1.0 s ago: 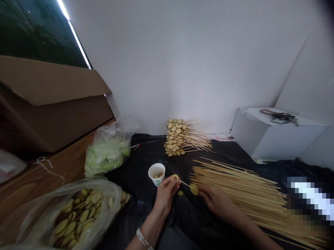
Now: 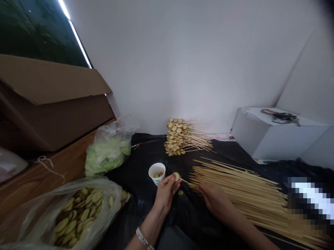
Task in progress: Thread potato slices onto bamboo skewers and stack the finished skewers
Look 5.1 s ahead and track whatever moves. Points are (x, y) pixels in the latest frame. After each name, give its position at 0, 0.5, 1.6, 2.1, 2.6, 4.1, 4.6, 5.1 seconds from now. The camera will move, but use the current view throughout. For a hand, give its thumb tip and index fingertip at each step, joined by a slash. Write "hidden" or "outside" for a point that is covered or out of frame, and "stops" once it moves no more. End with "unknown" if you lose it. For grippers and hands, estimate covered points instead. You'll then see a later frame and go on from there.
bamboo skewer with a large potato slice: (194, 186) (192, 187) (191, 185) (191, 187) (194, 179) (191, 183) (196, 177) (195, 179)
round potato slice: (176, 176) (177, 178) (181, 180) (182, 181) (186, 173) (182, 178) (188, 170) (185, 173)
small round potato slice: hidden hidden hidden hidden hidden (159, 176) (173, 165) (173, 170)
left hand: (175, 175)/(177, 175) (176, 176)/(178, 177) (182, 178)/(183, 180) (182, 179)/(184, 182) (164, 170)/(171, 173) (157, 175)/(156, 177) (173, 167)/(170, 163) (173, 171)/(172, 166)
right hand: (201, 189)/(200, 196) (200, 190)/(198, 197) (197, 190)/(197, 198) (195, 190)/(197, 198) (199, 184)/(199, 191) (198, 188)/(198, 194) (201, 182)/(199, 186) (201, 184)/(197, 187)

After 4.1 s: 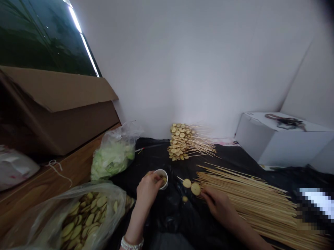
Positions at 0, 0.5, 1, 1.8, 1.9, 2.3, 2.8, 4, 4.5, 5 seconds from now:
bamboo skewer with a large potato slice: (196, 189) (201, 182) (199, 184) (199, 186) stops
round potato slice: (187, 183) (192, 175) (190, 178) (189, 181) stops
small round potato slice: (163, 181) (177, 170) (177, 175) (172, 172) (173, 173) (174, 173) (175, 174) (178, 176) stops
left hand: (161, 180)/(160, 182) (177, 172)/(174, 168) (178, 176)/(176, 171) (175, 174)/(175, 171) (175, 174)/(175, 171) (176, 174)/(176, 172) (177, 175)/(178, 175) (181, 178)/(182, 180) stops
right hand: (203, 194)/(203, 200) (206, 188)/(204, 192) (206, 191)/(202, 193) (208, 192)/(202, 194) (208, 193)/(202, 195) (208, 192)/(202, 194) (209, 193)/(203, 195) (206, 193)/(206, 202) stops

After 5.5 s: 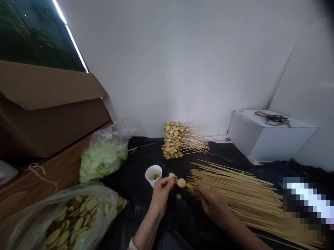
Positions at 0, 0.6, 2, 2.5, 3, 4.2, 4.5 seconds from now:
bamboo skewer with a large potato slice: (190, 187) (190, 189) (196, 143) (176, 125) stops
round potato slice: (181, 183) (181, 184) (189, 139) (171, 123) stops
small round potato slice: (172, 176) (174, 177) (183, 135) (167, 121) stops
left hand: (176, 179)/(178, 180) (177, 179)/(180, 178) (193, 205)/(197, 206) unknown
right hand: (199, 192)/(197, 199) (196, 194)/(198, 202) (206, 148)/(204, 150) (184, 127)/(181, 129) (191, 129)/(189, 130) (210, 175)/(207, 178) (209, 176)/(206, 177)

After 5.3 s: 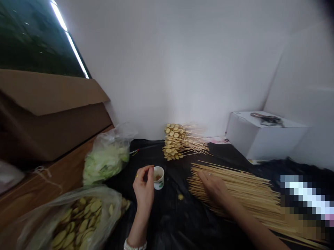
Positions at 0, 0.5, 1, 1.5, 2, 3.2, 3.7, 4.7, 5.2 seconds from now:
bamboo skewer: hidden hidden hidden hidden hidden (195, 174) (187, 182) stops
small cut potato piece: hidden hidden hidden hidden hidden (174, 171) (181, 181) (179, 181) (179, 180)
white paper cup with green logo: (158, 177) (158, 177) (161, 187) (162, 187) (162, 187) (161, 171) stops
left hand: (151, 171)/(154, 169) (155, 188)/(164, 177) (160, 187)/(163, 183) (160, 189)/(163, 186) (156, 189)/(158, 189) (174, 173)/(172, 167) (181, 181)/(179, 175) (179, 180)/(177, 176) (179, 180)/(176, 176)
right hand: (206, 180)/(199, 179) (205, 184)/(197, 182) (204, 185)/(197, 182) (205, 184)/(197, 182) (204, 185)/(197, 183) (202, 180)/(194, 175) (197, 188)/(187, 180) (199, 189)/(188, 180) (199, 189)/(188, 181)

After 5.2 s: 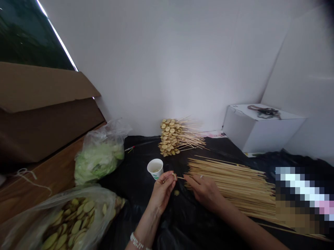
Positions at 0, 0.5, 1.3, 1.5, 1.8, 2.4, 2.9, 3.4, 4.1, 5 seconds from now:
left hand: (174, 177)/(172, 173) (176, 178)/(174, 174) (177, 177)/(177, 176) (177, 178)/(178, 177) (179, 179)/(179, 178) (181, 180)/(181, 179) (178, 178)/(179, 177) (177, 177)/(177, 176) (180, 179)/(180, 179) (179, 179)/(179, 179)
right hand: (196, 185)/(184, 177) (195, 186)/(184, 178) (194, 185)/(188, 188) (193, 184)/(189, 189) (194, 185)/(189, 189) (193, 187)/(190, 190) (190, 183)/(188, 185) (194, 184)/(191, 189) stops

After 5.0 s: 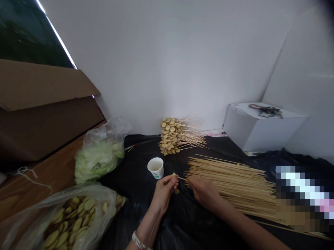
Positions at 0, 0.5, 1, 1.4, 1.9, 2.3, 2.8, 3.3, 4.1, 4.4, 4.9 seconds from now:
bamboo skewer: (186, 180) (186, 180) (186, 179) (184, 180) (188, 174) (197, 169) (203, 182) (198, 178) (197, 171) (195, 172) (195, 173)
small cut potato piece: (175, 175) (177, 176) (177, 176) (181, 179) (184, 173) (193, 164) (192, 168) (191, 173) (192, 165) (190, 167) (190, 168)
white paper cup with green logo: (156, 168) (156, 168) (156, 168) (156, 168) (156, 167) (172, 166) (189, 174) (184, 183) (162, 166) (151, 171) (153, 172)
left hand: (179, 178)/(179, 178) (181, 178)/(181, 179) (180, 178)/(182, 179) (185, 182)/(187, 184) (160, 172)/(159, 166) (169, 176)/(172, 172) (184, 186)/(187, 183) (178, 178)/(184, 176) (158, 169)/(156, 165) (145, 171)/(145, 169) (147, 170)/(146, 168)
right hand: (192, 183)/(189, 188) (190, 182)/(189, 187) (191, 182)/(189, 187) (190, 185)/(187, 189) (191, 176)/(189, 181) (192, 168)/(188, 173) (197, 163)/(192, 177) (186, 186)/(188, 165) (193, 167)/(191, 165) (190, 171)/(189, 166) (190, 173)/(189, 166)

